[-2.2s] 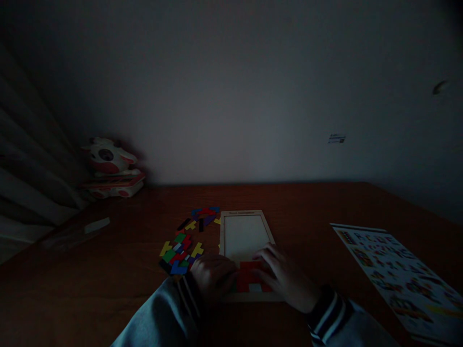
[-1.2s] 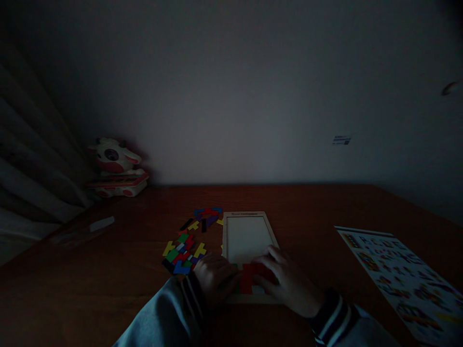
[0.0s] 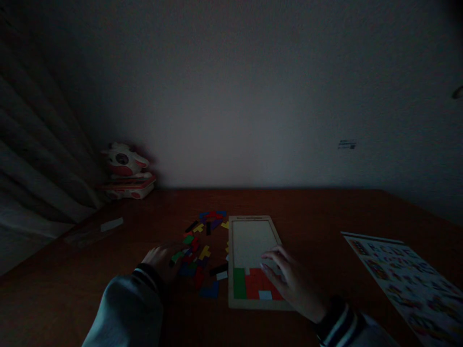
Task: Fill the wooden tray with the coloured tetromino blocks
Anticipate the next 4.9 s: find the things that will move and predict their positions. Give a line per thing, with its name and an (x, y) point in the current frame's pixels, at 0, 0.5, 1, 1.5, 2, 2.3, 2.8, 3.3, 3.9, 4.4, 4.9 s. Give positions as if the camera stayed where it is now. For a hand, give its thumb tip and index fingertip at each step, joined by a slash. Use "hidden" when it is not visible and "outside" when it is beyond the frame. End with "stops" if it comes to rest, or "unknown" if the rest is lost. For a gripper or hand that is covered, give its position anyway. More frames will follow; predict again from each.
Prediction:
left hand: (179, 257)/(188, 247) (188, 252)/(192, 250) (189, 253)/(194, 248) (191, 242)/(193, 238) (191, 245)/(191, 238) (192, 278)/(198, 266) (185, 268)/(188, 261) (187, 270)/(188, 263) (190, 271)/(192, 263) (183, 275)/(183, 264) (183, 279)/(189, 266)
right hand: (264, 265)/(261, 262) (264, 266)/(261, 262) (263, 266)/(261, 263) (262, 266)/(260, 263) (262, 266)/(260, 262) (264, 266)/(260, 261) (264, 266)/(261, 263) (264, 267)/(261, 265) (264, 264)/(261, 265) (278, 246)/(275, 247) (277, 246)/(275, 248)

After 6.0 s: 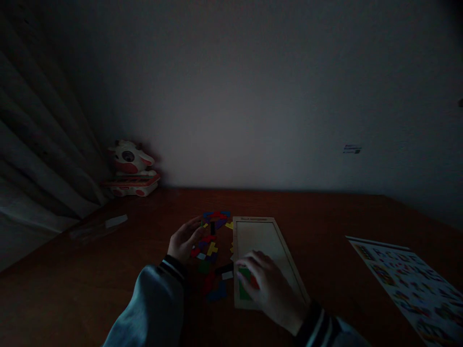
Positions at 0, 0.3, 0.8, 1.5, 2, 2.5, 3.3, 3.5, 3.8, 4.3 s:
green L-shaped block: (203, 267) (203, 267) (199, 275) (293, 268) (302, 281) (305, 293) (310, 293) stops
green L-shaped block: hidden hidden hidden hidden hidden hidden (296, 249) (294, 249) (291, 258) (293, 277)
green L-shaped block: (195, 228) (185, 228) (190, 228) (220, 247) (244, 259) (245, 258) hidden hidden hidden hidden
left hand: (201, 230)/(200, 220) (183, 226)/(183, 223) (189, 229)/(188, 225) (221, 250)/(225, 243) (243, 262)/(249, 258) (243, 263)/(249, 254) (247, 262)/(248, 262) (244, 262)/(246, 262) (245, 264)/(247, 264) (246, 268)/(248, 268)
right hand: (242, 272)/(236, 267) (207, 276)/(204, 270) (203, 280)/(198, 273) (289, 265)/(286, 262) (289, 276)/(288, 272) (291, 281)/(289, 262) (294, 252)/(293, 252) (297, 250)/(295, 255) (293, 258)/(295, 257) (288, 269)/(286, 268)

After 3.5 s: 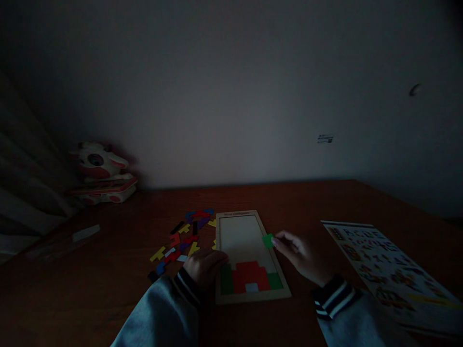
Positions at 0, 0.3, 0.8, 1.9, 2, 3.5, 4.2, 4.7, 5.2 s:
green L-shaped block: (268, 241) (266, 250) (269, 268) hidden hidden (273, 270) (273, 270) (273, 270) hidden
yellow T-shaped block: hidden hidden hidden hidden hidden hidden (216, 249) (218, 253) (232, 261)
left hand: (223, 259)/(226, 259) (225, 261)/(228, 261) (225, 265)/(229, 265) (238, 288)/(232, 274) (240, 294)/(232, 280) (203, 249)/(209, 241) (212, 252)/(216, 254) (214, 253)/(218, 251) (236, 285)/(241, 283)
right hand: (273, 241)/(272, 245) (270, 249)/(272, 247) (266, 260)/(265, 259) (246, 283)/(238, 275) (246, 284)/(238, 282) (281, 242)/(282, 246) (270, 250)/(264, 240) (273, 247)/(268, 242) (244, 283)/(237, 278)

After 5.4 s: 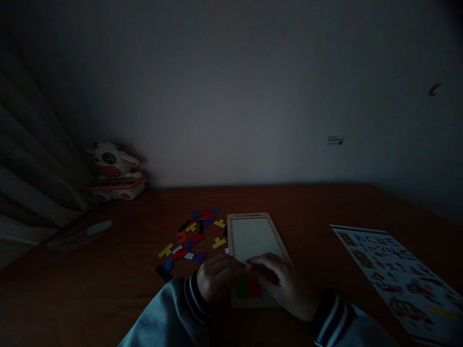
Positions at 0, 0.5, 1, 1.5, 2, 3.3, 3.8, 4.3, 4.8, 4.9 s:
yellow T-shaped block: (219, 243) (219, 243) (219, 244) (220, 246) (246, 263) (271, 263) (269, 268) stops
left hand: (239, 277)/(249, 274) (247, 271)/(254, 262) (229, 254)/(235, 245) (218, 246)/(224, 240) (243, 274)/(247, 269) (248, 289)/(250, 274) (245, 283)/(248, 274) (232, 262)/(235, 252) (226, 256)/(229, 252) (228, 260)/(231, 253)
right hand: (253, 272)/(247, 264) (264, 254)/(260, 251) (267, 251)/(264, 251) (268, 250)/(264, 249) (256, 274)/(251, 271) (275, 255)/(275, 259) (290, 245)/(287, 240) (288, 247)/(286, 241) stops

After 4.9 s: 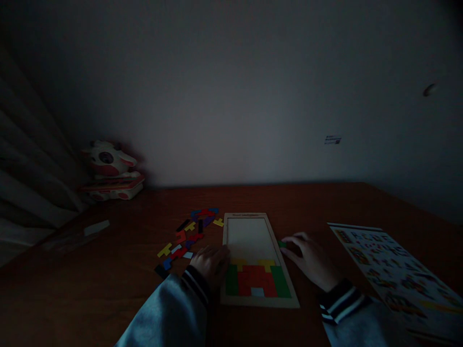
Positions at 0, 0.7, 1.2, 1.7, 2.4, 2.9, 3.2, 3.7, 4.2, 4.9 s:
wooden puzzle tray: (252, 254) (257, 254) (273, 250) (283, 245) (259, 259) (244, 262) (242, 259) (261, 254) (255, 261) (255, 261)
green L-shaped block: (282, 244) (282, 238) (286, 238) (294, 239) (276, 248) (254, 242) (255, 256) (266, 251) (262, 256) (262, 262)
left hand: (226, 259)/(230, 252) (229, 264)/(234, 256) (224, 260)/(232, 249) (234, 255)/(239, 243) (213, 245)/(217, 234) (222, 258)/(230, 251) (220, 256)/(226, 246) (219, 253)/(222, 246) (233, 269)/(240, 261) (234, 270)/(239, 262)
right hand: (284, 247)/(283, 243) (282, 241)/(279, 239) (289, 241)/(286, 239) (296, 241)/(294, 238) (277, 251)/(275, 250) (257, 244)/(254, 238) (257, 254)/(254, 252) (266, 247)/(264, 247) (261, 255)/(261, 254) (258, 255)/(262, 255)

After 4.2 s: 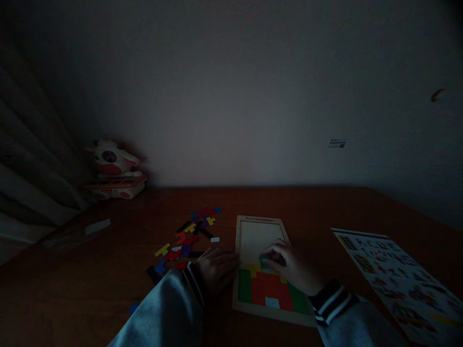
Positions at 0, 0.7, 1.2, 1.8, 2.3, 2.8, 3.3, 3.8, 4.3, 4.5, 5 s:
green L-shaped block: (265, 261) (265, 267) (262, 277) stops
red tetromino block: hidden hidden hidden hidden (200, 240) (202, 240) (203, 240) (237, 257) (259, 253) (277, 255) (284, 270)
left hand: (235, 273)/(242, 265) (235, 274)/(241, 266) (222, 254)/(226, 251) (196, 248)/(199, 239) (189, 249)/(197, 240) unknown
right hand: (264, 260)/(263, 258) (261, 259)/(264, 259) (258, 264)/(260, 265) (261, 256)/(261, 260) (261, 257)/(261, 260) (260, 255)/(260, 261) (261, 252)/(260, 258) (258, 261)/(254, 258) (261, 257)/(258, 250) (277, 252)/(277, 256) (279, 266)/(286, 268)

